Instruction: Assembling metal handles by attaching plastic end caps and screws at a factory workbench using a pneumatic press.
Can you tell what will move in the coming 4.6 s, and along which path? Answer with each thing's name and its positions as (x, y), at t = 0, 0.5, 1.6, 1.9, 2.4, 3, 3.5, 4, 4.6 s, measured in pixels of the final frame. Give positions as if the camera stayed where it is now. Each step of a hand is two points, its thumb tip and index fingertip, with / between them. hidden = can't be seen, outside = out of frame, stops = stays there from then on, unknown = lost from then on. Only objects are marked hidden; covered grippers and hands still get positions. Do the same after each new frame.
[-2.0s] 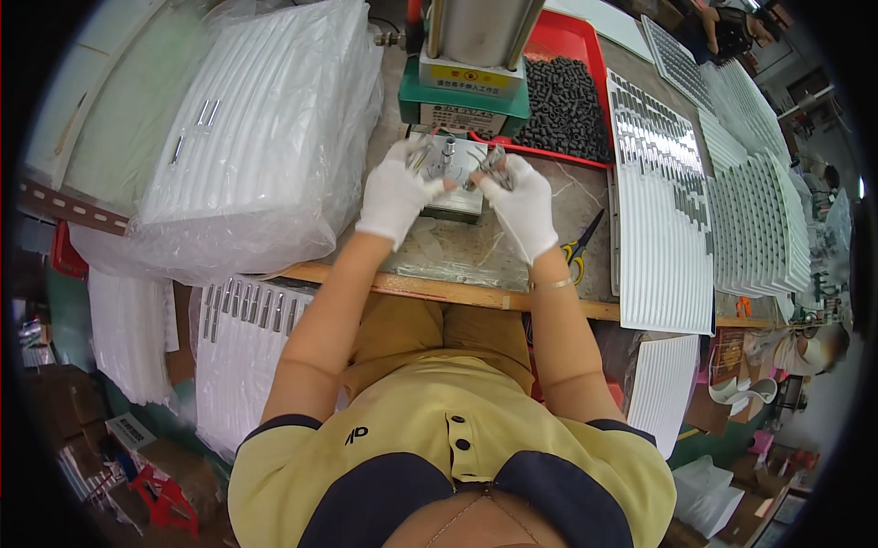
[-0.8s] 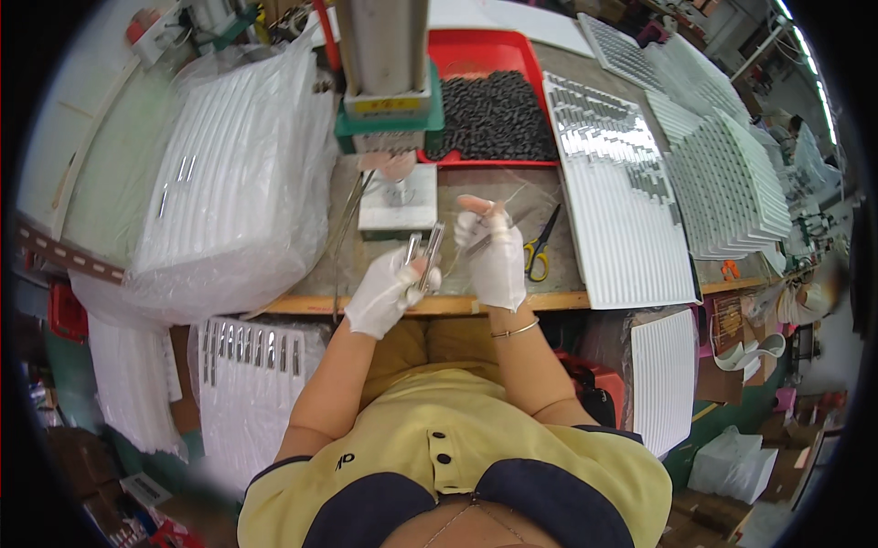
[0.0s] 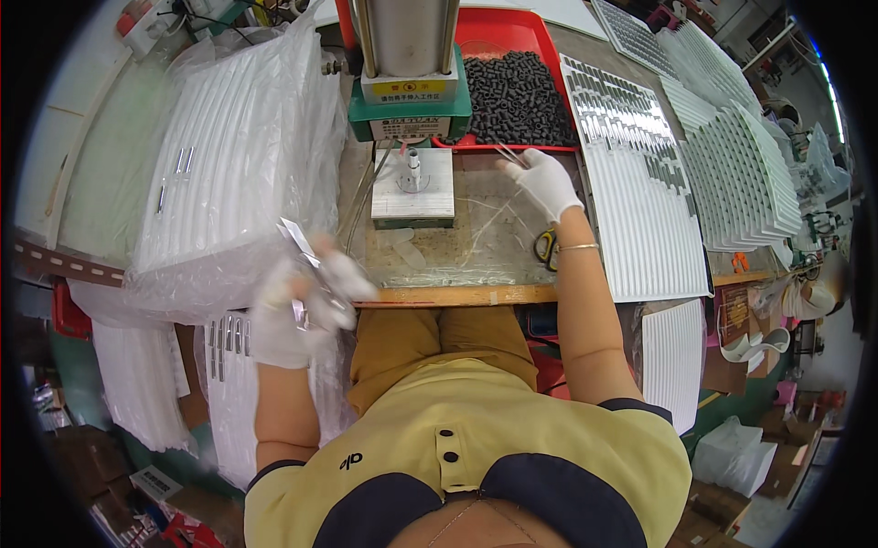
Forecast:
metal tweezers: (510, 156) (476, 140) (544, 222) (560, 227) (648, 158) (478, 212) (430, 160) (462, 181) (504, 211)
bunch of chrome tubes: (310, 271) (160, 167) (457, 224) (484, 228) (454, 225) (426, 229) (396, 162) (382, 220) (442, 248)
small black plastic plug: hidden hidden (512, 217) (537, 229) (482, 216) hidden hidden hidden hidden
left hand: (288, 264)/(322, 231) (179, 167)/(169, 165) (487, 238)/(475, 221) (503, 238)/(497, 225) (480, 233)/(471, 228) (457, 235)/(446, 226) (406, 176)/(388, 153) (399, 229)/(400, 229) (456, 264)/(457, 260)
right hand: (508, 154)/(519, 171) (472, 143)/(486, 150) (575, 229)/(581, 230) (592, 229)/(594, 227) (647, 171)/(657, 175) (476, 218)/(479, 202) (423, 174)/(430, 158) (436, 200)/(439, 180) (517, 183)/(479, 185)

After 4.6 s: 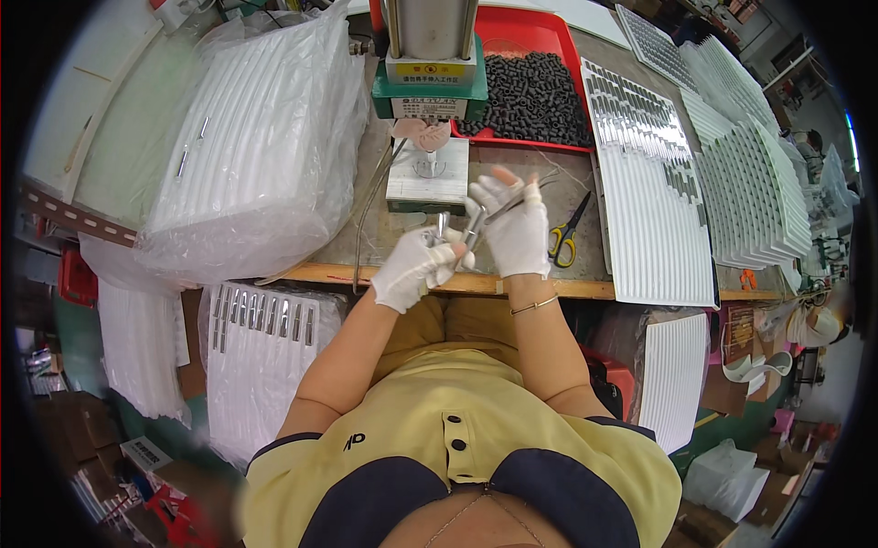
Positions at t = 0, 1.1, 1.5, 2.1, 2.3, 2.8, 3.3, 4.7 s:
metal tweezers: (514, 201) (522, 133) (522, 134) (512, 186) (525, 210) (671, 171) (640, 156) hidden
bunch of chrome tubes: (451, 233) (172, 154) (164, 163) (393, 205) (456, 212) (470, 216) (462, 200) (377, 183)
small black plastic plug: hidden hidden hidden (489, 191) (497, 213) (494, 216) (492, 201) hidden
left hand: (464, 249)/(465, 246) (184, 163)/(176, 171) (178, 170)/(174, 181) (415, 221)/(400, 202) (482, 230)/(467, 215) (500, 234)/(486, 222) (493, 221)/(480, 205) (405, 196)/(400, 193)
right hand: (529, 175)/(491, 175) (526, 141)/(534, 142) (522, 140)/(528, 140) (533, 199)/(533, 190) (540, 218)/(542, 213) (660, 176)/(664, 177) (636, 168)/(634, 167) (441, 176)/(452, 156)

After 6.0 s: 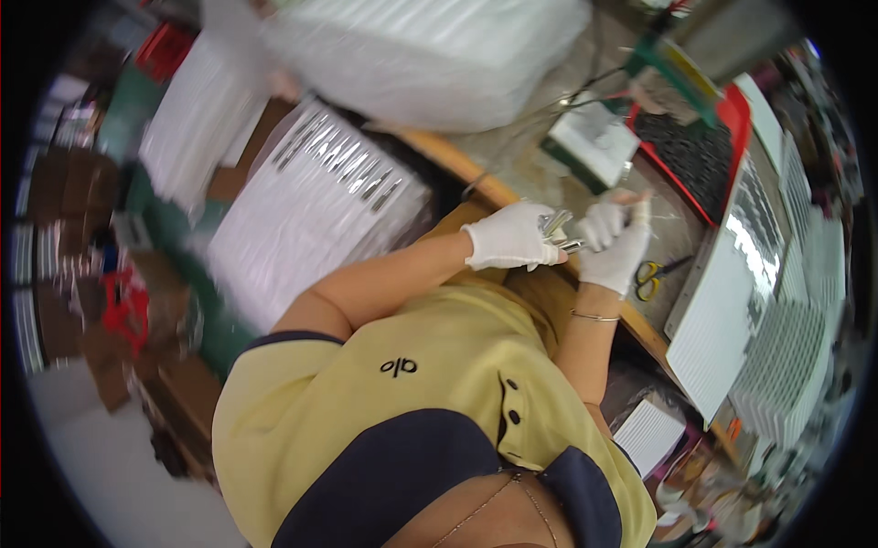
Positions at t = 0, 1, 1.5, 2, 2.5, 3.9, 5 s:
metal tweezers: hidden (654, 248) (657, 247) (655, 243) (652, 242) (648, 244) (682, 189)
bunch of chrome tubes: (558, 233) (354, 180) (299, 171) (301, 193) (315, 177) hidden hidden
left hand: (563, 262)/(555, 250) (290, 180)/(288, 177) (309, 182)/(304, 164) (313, 199)/(296, 180) (330, 186)/(313, 180) (364, 159)/(346, 138) outside
right hand: (653, 195)/(632, 202) (673, 248)/(652, 242) (674, 250)/(654, 241) (673, 250)/(653, 241) (671, 248)/(652, 240) (665, 248)/(646, 242) (681, 192)/(683, 195)

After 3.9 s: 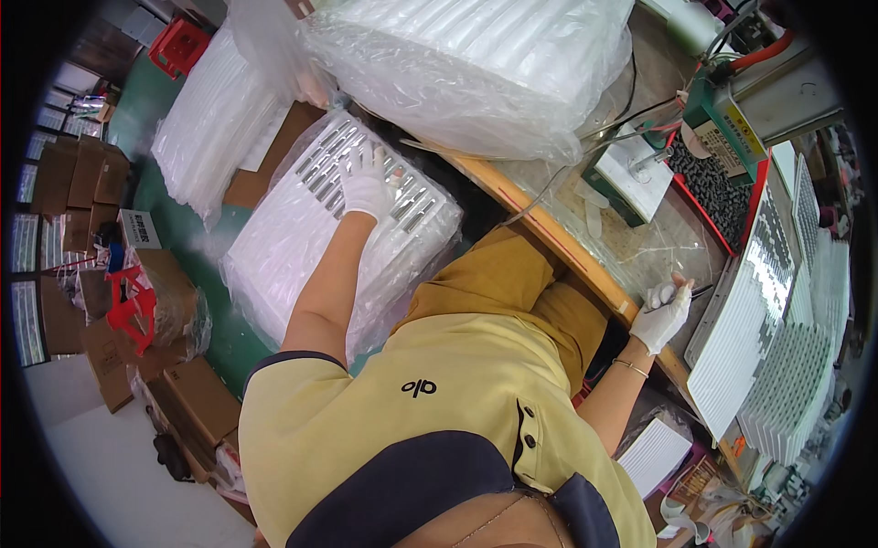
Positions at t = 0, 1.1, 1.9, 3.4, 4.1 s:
metal tweezers: (678, 279) (710, 226) (720, 234) (760, 281) (691, 261)
single chrome tube: hidden outside outside (671, 263) (653, 229)
left hand: (398, 170)/(380, 146) outside outside (668, 269)/(671, 257) (650, 253)/(655, 239)
right hand: (693, 284)/(676, 277) (709, 229)/(710, 231) (723, 238)/(720, 238) (750, 278)/(751, 289) (685, 269)/(687, 259)

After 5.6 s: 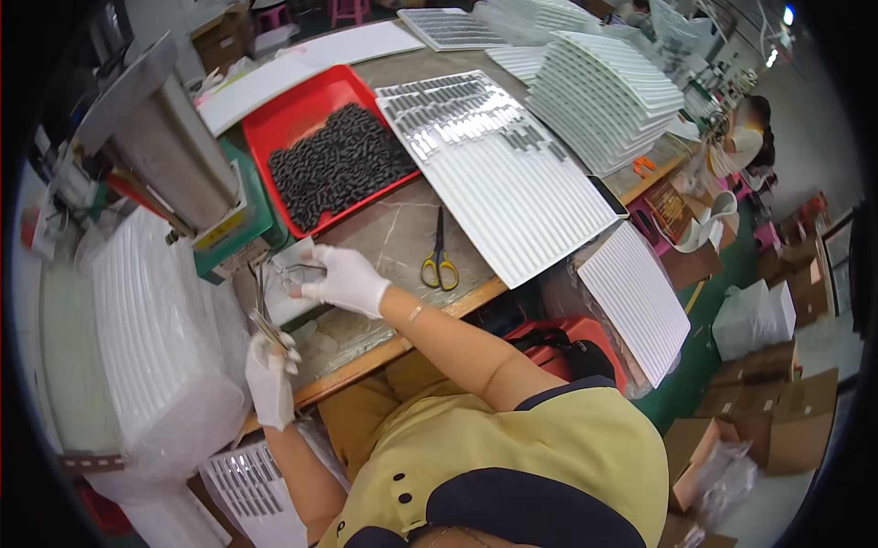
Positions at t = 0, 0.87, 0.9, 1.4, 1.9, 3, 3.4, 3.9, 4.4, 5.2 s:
metal tweezers: (305, 270) (401, 269) (410, 270) (644, 274) (622, 324) (443, 47) (326, 77) (259, 108) (288, 127) (407, 210)
single chrome tube: (269, 330) (393, 364) (395, 361) (424, 371) (383, 368) (301, 378) (312, 399) hidden hidden (278, 488)
white ribbed plastic tray: (635, 299) (635, 299) (635, 299) (648, 302) (639, 305) outside (205, 49) (194, 117) (173, 154) (173, 154)
left hand: (277, 345)/(278, 336) (398, 358)/(395, 353) (403, 359)/(396, 351) (429, 387)/(433, 369) (408, 366)/(416, 366) (307, 374)/(314, 371) (325, 385)/(330, 382) (326, 384)/(332, 375) (301, 375)/(307, 366) (281, 485)/(276, 486)
right hand: (299, 300)/(303, 266) (389, 273)/(369, 306) (394, 273)/(377, 306) (627, 279)/(632, 280) (623, 336)/(625, 334) (442, 45)/(447, 38) (328, 75)/(328, 63) (540, 175)/(533, 156) (367, 100)/(354, 96) (405, 194)/(385, 201)

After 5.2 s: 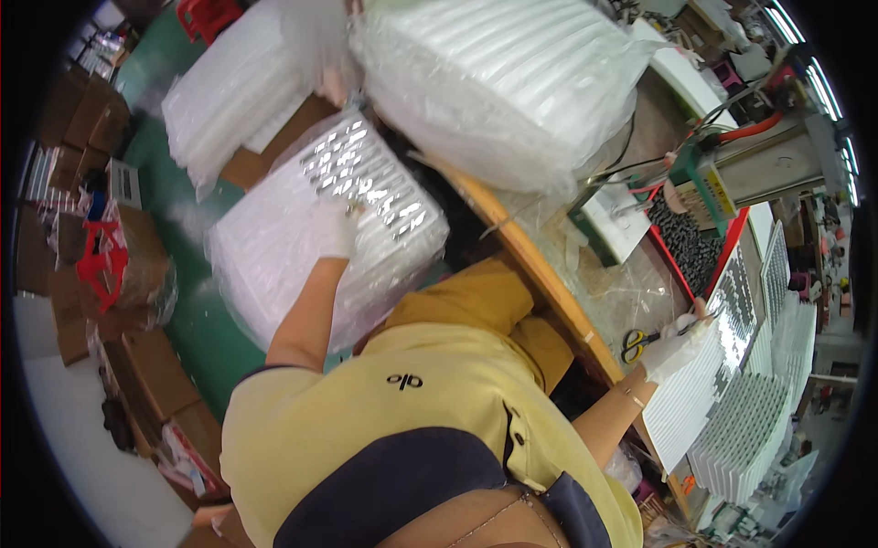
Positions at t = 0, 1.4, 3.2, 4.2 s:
white grooved foam tray: (501, 75) (528, 39) (213, 88) (258, 70)
left hand: (358, 212)/(354, 205) (390, 1)/outside (197, 87)/(179, 78) (169, 44)/(176, 31)
right hand: (713, 320)/(699, 299) (569, 166)/(548, 183) (536, 256)/(535, 257) (561, 248)/(545, 249)

